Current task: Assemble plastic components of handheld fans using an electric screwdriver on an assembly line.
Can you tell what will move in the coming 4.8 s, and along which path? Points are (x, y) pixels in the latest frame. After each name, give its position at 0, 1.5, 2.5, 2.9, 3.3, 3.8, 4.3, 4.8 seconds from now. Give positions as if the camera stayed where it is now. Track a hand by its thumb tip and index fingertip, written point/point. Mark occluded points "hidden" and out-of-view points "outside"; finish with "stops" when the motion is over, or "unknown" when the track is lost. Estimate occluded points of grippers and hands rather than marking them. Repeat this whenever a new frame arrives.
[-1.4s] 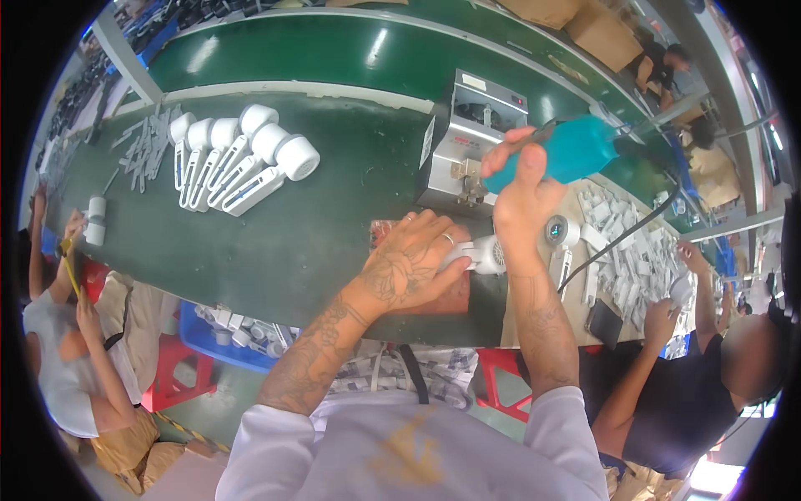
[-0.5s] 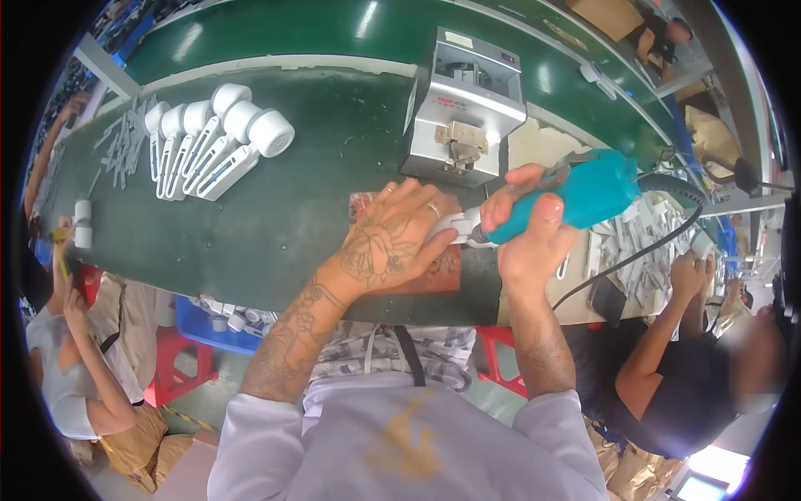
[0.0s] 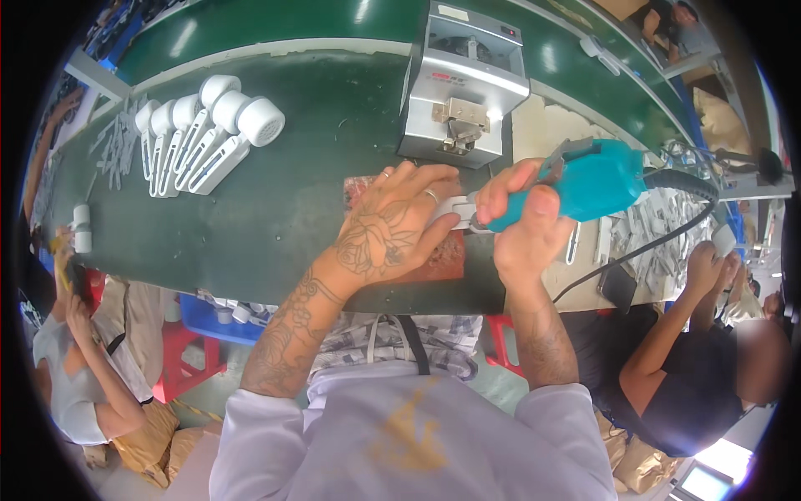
teal electric screwdriver: (573, 185) (591, 333) (550, 78) (571, 145) (561, 151) (572, 127) (548, 90) (575, 184)
white handheld fan: (458, 212) (263, 159) stops
white handheld fan: (572, 240) (602, 241) (452, 217) stops
left hand: (448, 219)/(443, 196) (555, 241)/(551, 218) (453, 231)/(454, 191) (454, 233)/(454, 189) (458, 236)/(448, 196) (455, 229)/(450, 191) (440, 220)/(448, 191) (446, 225)/(449, 192)
right hand: (542, 191)/(506, 177) (565, 349)/(553, 294) (515, 69)/(486, 74) (552, 137)/(506, 120) (536, 152)/(499, 147) (552, 112)/(508, 110) (535, 80)/(495, 90) (562, 186)/(515, 156)

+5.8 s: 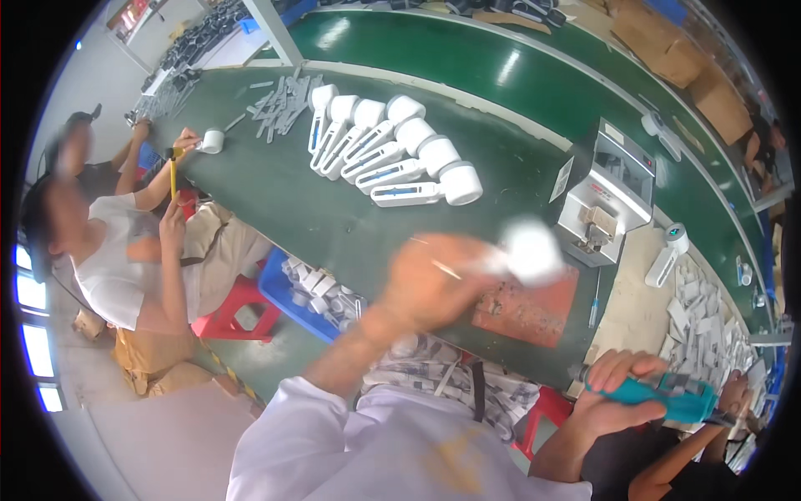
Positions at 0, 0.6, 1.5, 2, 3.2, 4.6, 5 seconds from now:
teal electric screwdriver: (657, 395) (634, 393) (633, 372) (630, 377) (622, 372) (667, 222) (671, 257)
white handheld fan: (511, 257) (284, 162) (285, 143) (293, 146) (321, 101) stops
white handheld fan: (668, 252) (668, 252) (668, 252) (668, 252) (659, 238) (578, 301) (576, 301)
left hand: (473, 272)/(469, 246) (287, 181)/(271, 170) (289, 163)/(272, 153) (293, 164)/(279, 153) (656, 258)/(648, 239) (563, 314)/(574, 286) (561, 311)/(573, 282)
right hand: (665, 412)/(637, 363) (629, 409)/(613, 364) (636, 365)/(616, 341) (617, 372)/(606, 352) (609, 379)/(609, 370) (652, 214)/(631, 203) (662, 248)/(631, 233)

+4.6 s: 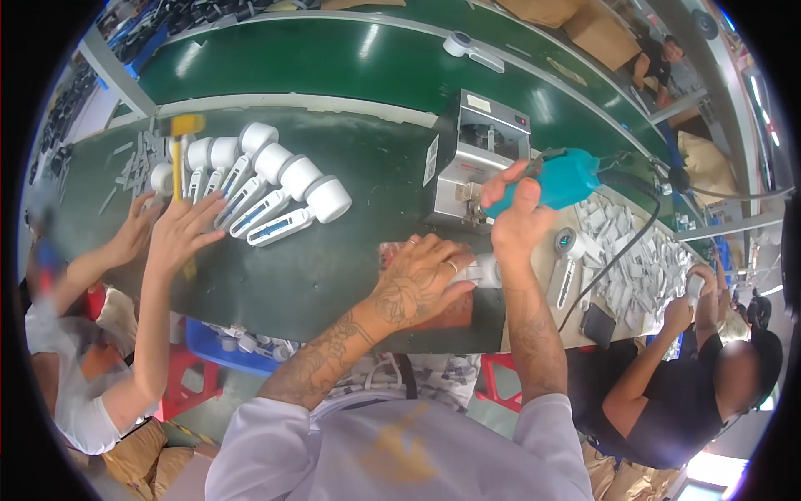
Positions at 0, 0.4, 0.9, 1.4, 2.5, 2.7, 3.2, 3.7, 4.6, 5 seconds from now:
teal electric screwdriver: (551, 183) (561, 215) (557, 231) (549, 229) (566, 254) (563, 255) (557, 258) (581, 346) (567, 361) (562, 332)
white handheld fan: (478, 271) (477, 271) (474, 273) (472, 272) (471, 269) (468, 271) (467, 268) (306, 211) (183, 200) (183, 200)
white handheld fan: (564, 258) (564, 258) (564, 258) (564, 258) (564, 258) (564, 258) (564, 258) (564, 258) (570, 255) (483, 273)
left hand: (466, 287)/(470, 258) (464, 285)/(468, 254) (465, 285)/(465, 255) (465, 283)/(465, 251) (452, 275)/(464, 252) (453, 275)/(465, 253) (451, 273)/(459, 250) (301, 246)/(291, 226) (558, 270)/(550, 249) (459, 290)/(463, 270)
right hand: (531, 182)/(509, 170) (549, 213)/(515, 198) (546, 235)/(514, 214) (527, 230)/(508, 222) (554, 263)/(520, 230) (548, 266)/(517, 238) (534, 265)/(512, 250) (583, 363)/(547, 320) (555, 379)/(533, 338) (548, 349)/(520, 310)

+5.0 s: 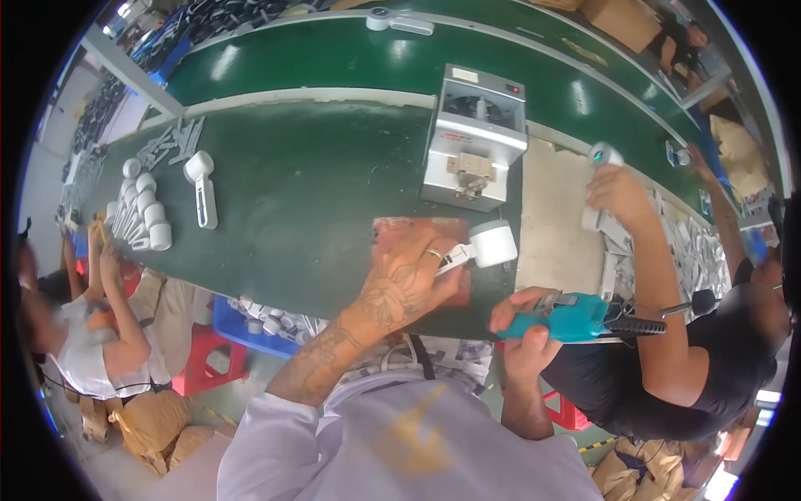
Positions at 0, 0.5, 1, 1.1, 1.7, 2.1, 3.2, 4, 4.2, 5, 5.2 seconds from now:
teal electric screwdriver: (561, 318) (563, 308) (542, 140) (532, 138) (543, 187) (531, 191) (525, 138) (539, 224) (541, 230) (567, 337) (555, 335)
white handheld fan: (476, 249) (464, 266) (460, 254) (459, 255) (460, 254) (458, 254) (464, 248) (454, 249) (456, 251) (470, 271) (410, 230)
left hand: (452, 269)/(456, 247) (447, 279)/(444, 256) (449, 252)/(458, 235) (448, 252)/(458, 235) (449, 249)/(456, 232) (446, 249)/(452, 237) (441, 245)/(450, 232) (442, 247)/(448, 238) (445, 246)/(453, 230) (445, 284)/(442, 268) (397, 251)/(396, 245)
right hand: (539, 336)/(518, 292) (549, 322)/(520, 275) (514, 141)/(500, 127) (500, 134)/(490, 128) (513, 182)/(494, 174) (500, 190)/(485, 188) (499, 135)/(484, 139) (509, 233)/(494, 220) (505, 242)/(492, 224) (556, 357)/(533, 307) (539, 359)/(520, 308)

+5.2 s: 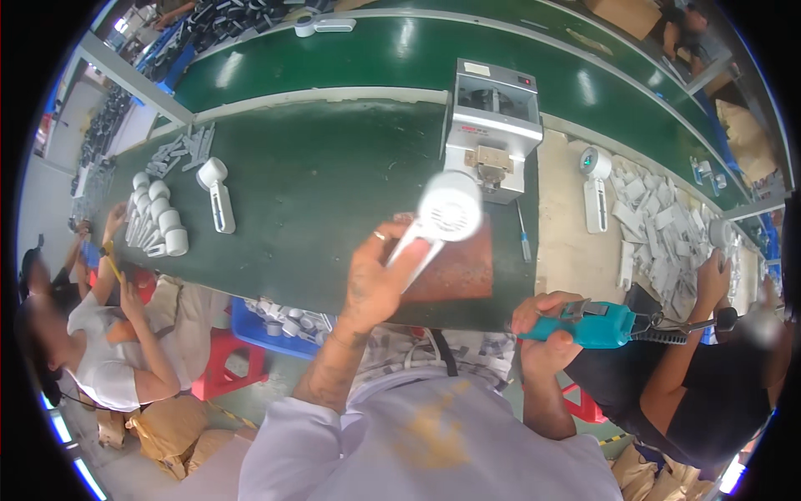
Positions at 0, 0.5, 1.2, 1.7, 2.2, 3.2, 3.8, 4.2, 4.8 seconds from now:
teal electric screwdriver: (582, 326) (552, 324) (544, 324) (565, 317) (609, 320) (606, 307) (610, 229) (526, 125) (531, 178)
white handheld fan: (436, 225) (335, 223) (312, 227) (246, 192) (228, 187) stops
white handheld fan: (595, 184) (595, 184) (595, 184) (595, 184) (595, 184) (590, 213) (495, 244) stops
left hand: (423, 246)/(421, 240) (323, 237)/(351, 235) (293, 238)/(338, 241) (255, 214)/(236, 217) (555, 212)/(535, 202) (570, 224)/(572, 199) (476, 248)/(478, 227) (478, 243)/(476, 231) (475, 244)/(479, 225)
right hand: (568, 349)/(546, 300) (545, 342)/(527, 293) (546, 345)/(526, 295) (528, 325)/(519, 296) (546, 327)/(554, 295) (560, 317)/(565, 287) (627, 236)/(563, 182) (519, 122)/(503, 123) (527, 180)/(510, 169)

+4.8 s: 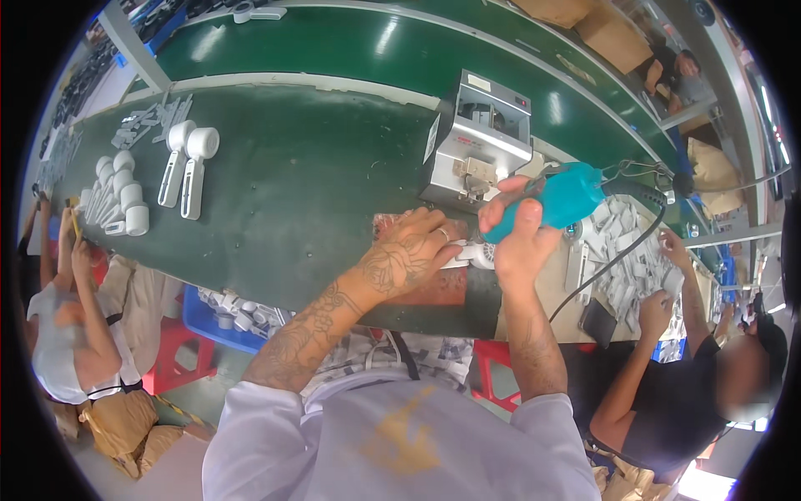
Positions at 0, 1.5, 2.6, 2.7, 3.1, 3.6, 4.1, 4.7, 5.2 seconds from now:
teal electric screwdriver: (551, 200) (550, 227) (543, 216) stops
white handheld fan: (472, 256) (424, 224) (410, 240) (410, 240) (411, 240) (416, 241) (418, 242) (429, 247) (418, 240)
small blue-handled manual screwdriver: (499, 250) (499, 250) (450, 289) (450, 288) (453, 288) stops
left hand: (455, 251)/(459, 232) (414, 235)/(421, 236) (413, 269)/(411, 230) (413, 269)/(409, 230) (415, 270)/(411, 236) (419, 270)/(415, 228) (422, 270)/(413, 228) (429, 273)/(419, 239) (426, 270)/(411, 237)
right hand: (527, 198)/(505, 184) (512, 248)/(536, 228) (459, 314)/(464, 293) (461, 314)/(465, 293) (465, 315)/(468, 292) (470, 319)/(474, 296) (468, 318)/(473, 295) (468, 313)/(474, 294) (474, 314)/(475, 294)

